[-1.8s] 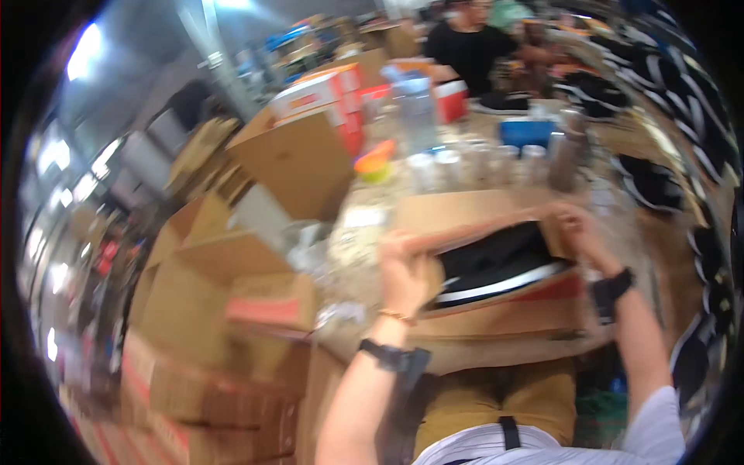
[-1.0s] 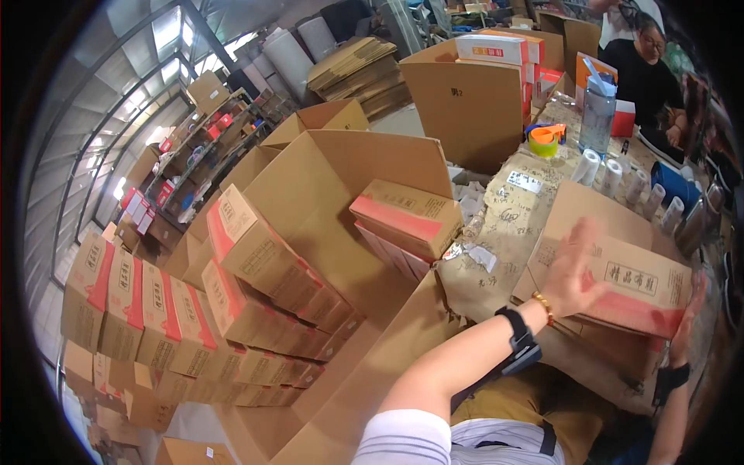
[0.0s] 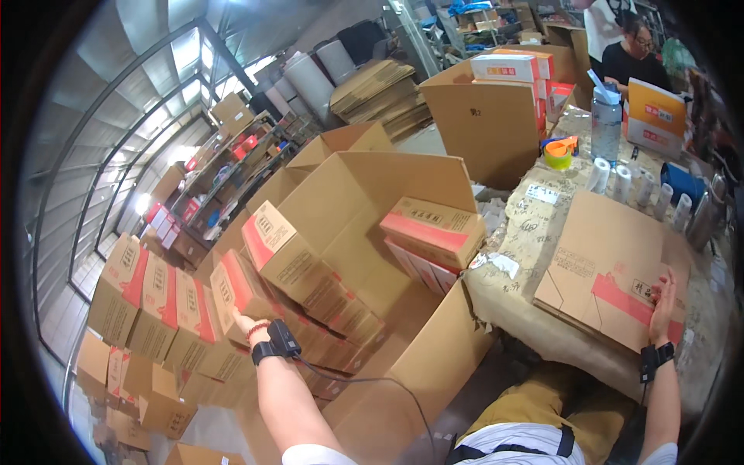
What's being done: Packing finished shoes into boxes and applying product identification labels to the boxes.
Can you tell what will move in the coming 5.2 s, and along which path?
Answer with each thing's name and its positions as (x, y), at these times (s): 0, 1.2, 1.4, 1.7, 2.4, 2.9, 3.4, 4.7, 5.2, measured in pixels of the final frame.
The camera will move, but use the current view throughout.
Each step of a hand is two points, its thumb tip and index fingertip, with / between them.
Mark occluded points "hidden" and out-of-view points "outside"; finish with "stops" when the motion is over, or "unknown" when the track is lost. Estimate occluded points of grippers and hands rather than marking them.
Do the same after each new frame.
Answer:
brown shoebox with red stripe: (244, 296) hidden hidden hidden (293, 300) stops
brown shoebox with red stripe: (610, 270) (667, 270) (677, 256) (710, 237) (653, 263) (662, 265) (656, 304) (674, 251) (674, 251)
pair of black slip-on shoes: hidden hidden hidden hidden hidden hidden hidden (711, 318) (654, 281)
left hand: (233, 298)/(249, 292) (553, 293)/(545, 257) (547, 278)/(541, 254) (605, 240)/(609, 213) (632, 253)/(627, 213) (637, 234)/(633, 208) (626, 273)/(622, 248) (672, 291)/(681, 249) (609, 251)/(611, 245)
right hand: (673, 286)/(674, 271) (649, 364)/(681, 330) (668, 341)/(692, 305) unknown

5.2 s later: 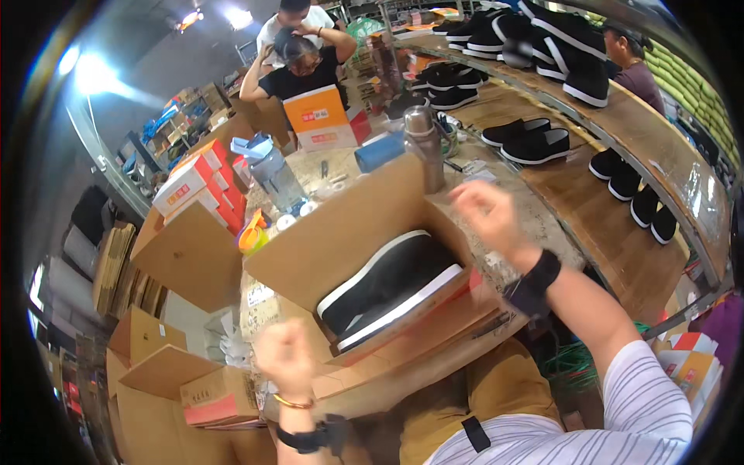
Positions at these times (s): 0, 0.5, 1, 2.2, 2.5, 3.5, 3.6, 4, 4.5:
brown shoebox with red stripe: (366, 267) (369, 273) (368, 275) (406, 307) (210, 420) hidden hidden hidden hidden
brown shoebox with red stripe: hidden hidden hidden (360, 335) (360, 335) (360, 335) (366, 315) (386, 294) (366, 303)
left hand: (315, 329)/(311, 323) (339, 325)/(267, 295) (320, 327)/(288, 299) (360, 357)/(316, 331) outside/(189, 463) (208, 447)/(173, 449) (291, 408)/(251, 391) (333, 391)/(295, 358) (256, 330)/(256, 296)
right hand: (451, 217)/(455, 215) (445, 224)/(438, 221) (424, 230)/(417, 217) (491, 260)/(476, 243) (432, 264)/(380, 239) (422, 264)/(419, 257) (445, 275)/(446, 257) (473, 327)/(480, 279) (467, 247)/(461, 195)

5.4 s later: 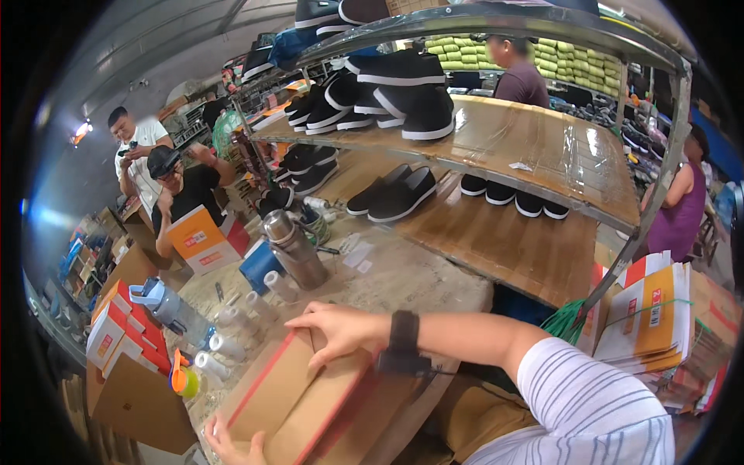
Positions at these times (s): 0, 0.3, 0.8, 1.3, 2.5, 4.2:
brown shoebox with red stripe: (296, 401) (308, 382) (297, 372) (292, 375) (265, 429) (291, 418)
pair of black slip-on shoes: (392, 193) (392, 193) (384, 200) (389, 216) (387, 340) hidden
left hand: (255, 433)/(223, 413) (241, 446)/(202, 427) (301, 456)/(276, 436) (306, 457)/(286, 443) (368, 428)/(329, 410) (320, 451)/(269, 417)
right hand: (317, 362)/(291, 326) (306, 343)/(298, 320) (387, 196)/(397, 190) (385, 203)/(393, 204) (393, 341)/(372, 357) (354, 395)/(298, 367)

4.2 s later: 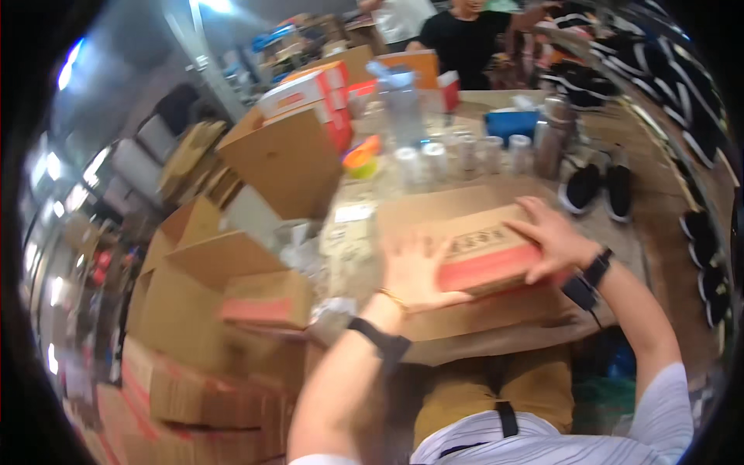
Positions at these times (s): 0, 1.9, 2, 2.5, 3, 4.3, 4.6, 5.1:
brown shoebox with red stripe: (436, 209) (436, 209) (436, 209) (482, 268) (458, 254) (518, 246) (516, 272) (502, 242)
pair of black slip-on shoes: (596, 186) (596, 186) (596, 186) (596, 186) (596, 186) (596, 186) (591, 200) (602, 222)
left hand: (459, 297)/(451, 236) outside outside (405, 321)/(389, 304) (365, 316)/(355, 292) (399, 251)/(389, 211) (441, 284)/(439, 256) (433, 281)/(430, 269)
right hand: (534, 279)/(516, 220) (475, 335)/(463, 318) (465, 335)/(456, 320) (541, 313)/(564, 277) (549, 295)/(553, 260) (559, 214)/(555, 196) (617, 178)/(618, 169) (603, 204)/(611, 211)

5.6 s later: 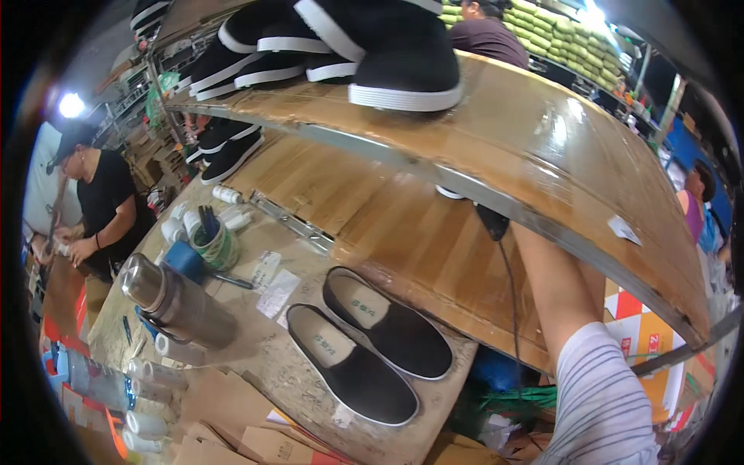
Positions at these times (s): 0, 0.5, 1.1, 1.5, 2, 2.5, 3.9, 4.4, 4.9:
pair of black slip-on shoes: (453, 192) (450, 228) (369, 456) outside outside outside hidden hidden hidden
right hand: (479, 174)/(485, 169) (460, 196)/(463, 196) (365, 445)/(358, 454) outside outside outside/(217, 444) outside (211, 464)/(206, 458) outside

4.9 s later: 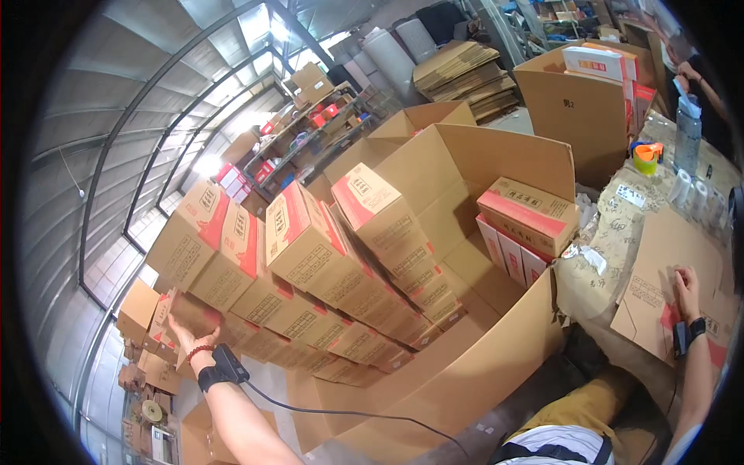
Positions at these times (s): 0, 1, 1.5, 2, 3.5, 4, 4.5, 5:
brown shoebox with red stripe: (668, 285) (679, 300) (689, 293) (718, 273) (704, 316) (706, 286) (674, 326) (692, 317)
left hand: (167, 312)/(187, 310) (593, 315)/(598, 285) (627, 300)/(626, 267) (671, 221)/(673, 216) (683, 269)/(687, 242) (674, 292)/(678, 273) (670, 310)/(675, 289) (691, 300)/(692, 278)

